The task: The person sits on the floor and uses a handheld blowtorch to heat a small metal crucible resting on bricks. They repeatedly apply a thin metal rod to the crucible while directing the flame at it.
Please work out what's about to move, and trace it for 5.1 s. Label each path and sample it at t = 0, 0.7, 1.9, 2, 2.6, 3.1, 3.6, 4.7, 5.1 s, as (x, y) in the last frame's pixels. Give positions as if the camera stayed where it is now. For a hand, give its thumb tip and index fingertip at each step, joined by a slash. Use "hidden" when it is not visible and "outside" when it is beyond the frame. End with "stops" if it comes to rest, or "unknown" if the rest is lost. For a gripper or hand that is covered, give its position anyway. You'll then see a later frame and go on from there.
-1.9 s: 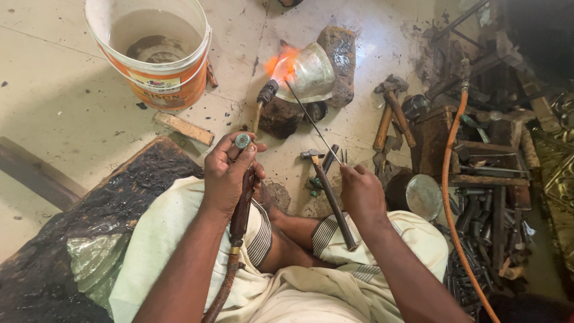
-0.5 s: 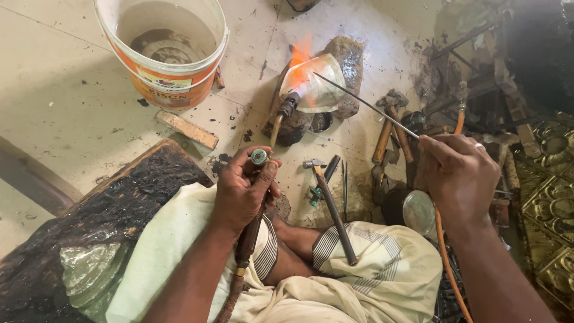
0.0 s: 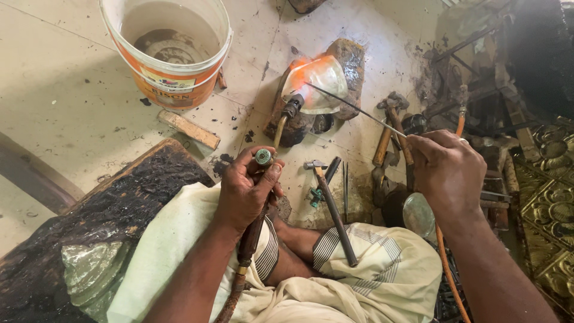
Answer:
long thin metal rod: (359, 110) (355, 115) (349, 123) stops
left hand: (278, 168)/(275, 154) (276, 168)/(274, 154) (275, 167)/(273, 152) (275, 167)/(273, 152) (264, 159)/(264, 145) (274, 165)/(273, 152) stops
right hand: (413, 142)/(410, 138) (405, 148)/(403, 146) (394, 166)/(387, 160) (394, 165)/(387, 159) (395, 171)/(392, 164) (390, 173)/(387, 165) (390, 171)/(387, 164) stops

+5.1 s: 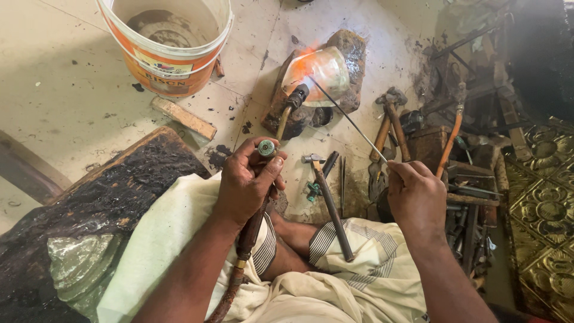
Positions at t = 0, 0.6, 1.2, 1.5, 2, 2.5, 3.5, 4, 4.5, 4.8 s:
gas blowtorch with brown handle: (262, 184) (263, 183) (263, 183) (263, 184) (262, 183) (263, 176) (263, 167) (261, 168) (255, 164) (250, 154)
long thin metal rod: (351, 122) (351, 121) (351, 122) (351, 122) (352, 123) (387, 148) (363, 161) stops
left hand: (280, 160)/(279, 146) (281, 160)/(280, 146) (281, 160)/(279, 146) (281, 160)/(279, 146) (279, 156)/(278, 146) (263, 147)/(263, 132) (256, 143)/(258, 127) (257, 143)/(258, 127) (254, 136)/(252, 126) (249, 118)/(247, 113)
right hand: (392, 167)/(391, 162) (392, 168)/(390, 161) (393, 169)/(391, 162) (392, 168)/(391, 162) (394, 170)/(392, 164) (413, 200)/(416, 194) (362, 194)/(366, 187) (357, 195)/(362, 189) (342, 191)/(337, 193) (328, 195)/(324, 187)

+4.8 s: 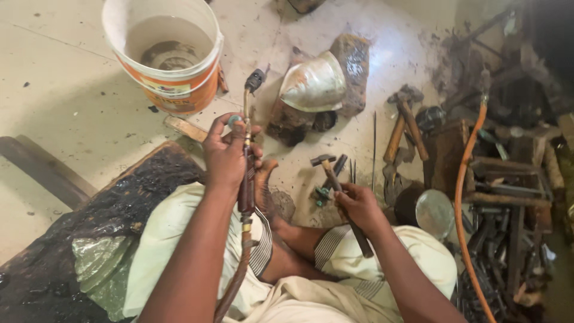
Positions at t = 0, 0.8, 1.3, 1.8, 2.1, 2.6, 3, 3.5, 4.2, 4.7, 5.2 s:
gas blowtorch with brown handle: (248, 154) (258, 160) (259, 159) (262, 152) (271, 147) stops
small hammer with long dark handle: (344, 203) (309, 110) (314, 111) (338, 117) (332, 123) (329, 119) (326, 118) (321, 112) (326, 123) (330, 108) (327, 116)
silver cone-shaped metal crucible: (315, 83) (315, 83) (318, 80) (322, 82) (323, 82) (329, 77) stops
left hand: (242, 121)/(243, 118) (262, 123)/(261, 123) (264, 125)/(263, 122) (266, 118)/(267, 116) (276, 116)/(276, 115) (279, 115)/(276, 110) (279, 115)/(276, 111) stops
right hand: (335, 192)/(333, 185) (319, 129)/(311, 104) (321, 128)/(315, 104) (338, 136)/(347, 116) (334, 141)/(339, 121) (329, 138)/(331, 116) (329, 135)/(328, 114) (328, 131)/(321, 107) (329, 135)/(322, 114) (333, 126)/(332, 106) (330, 131)/(330, 110)

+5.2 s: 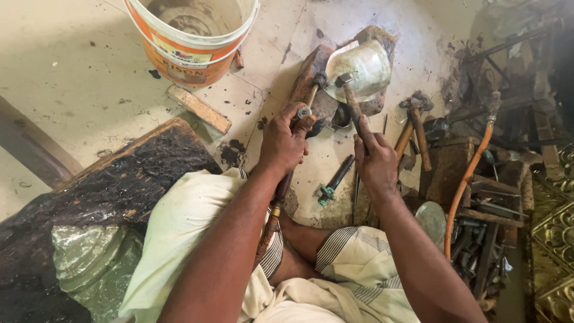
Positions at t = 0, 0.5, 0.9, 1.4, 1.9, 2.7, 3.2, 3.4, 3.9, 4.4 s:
gas blowtorch with brown handle: (294, 148) (293, 148) (294, 147) (300, 146) (313, 146) (314, 140) (313, 141) (313, 141) (310, 145) (308, 146)
small hammer with long dark handle: (359, 121) (361, 116) (352, 194) (336, 231) stops
metal tweezers: (356, 193) (356, 193) (356, 193) (356, 193) (372, 186) (400, 152) (395, 155) (398, 154) (368, 134) (359, 131)
left hand: (316, 118)/(306, 108) (316, 119)/(306, 110) (316, 116)/(309, 110) (318, 116)/(312, 112) (326, 122)/(318, 115) stops
right hand: (358, 138)/(363, 116) (358, 132)/(367, 110) (351, 187)/(347, 175) (354, 214)/(355, 205) (363, 195)/(368, 191) (393, 162)/(396, 157) (388, 168)/(389, 163) (391, 166)/(395, 160) (363, 141)/(363, 139) (359, 138)/(352, 140)

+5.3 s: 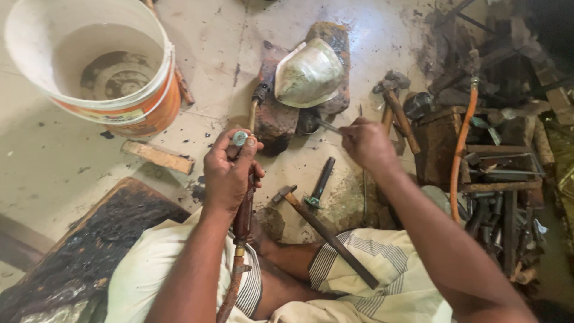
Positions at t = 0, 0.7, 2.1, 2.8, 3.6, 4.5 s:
metal tweezers: (334, 128) (321, 131) (331, 128) (329, 129) stops
right hand: (345, 136)/(341, 130) (328, 138)/(323, 135) (341, 135)/(337, 131) (337, 135)/(331, 133) (341, 125)/(332, 127) (341, 128)/(332, 126)

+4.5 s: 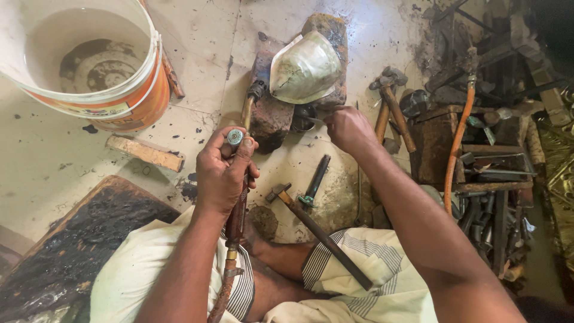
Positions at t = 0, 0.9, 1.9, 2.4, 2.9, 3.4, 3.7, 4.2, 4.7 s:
metal tweezers: (321, 121) (317, 124) (310, 92) (310, 113) (306, 113) (306, 112) (309, 95) (305, 79) (300, 72)
left hand: (249, 141)/(246, 133) (252, 140)/(248, 132) (254, 138)/(250, 134) (254, 137)/(251, 133) (253, 138)/(249, 133) (252, 137)/(249, 133) (253, 136)/(249, 133) (257, 138)/(254, 138) (262, 141)/(255, 137)
right hand: (334, 125)/(325, 123) (330, 130)/(319, 128) (327, 107)/(323, 95) (327, 126)/(324, 117) (321, 125)/(318, 118) (321, 118)/(316, 114) (328, 107)/(323, 102) (323, 87)/(324, 82) (312, 64)/(324, 76)

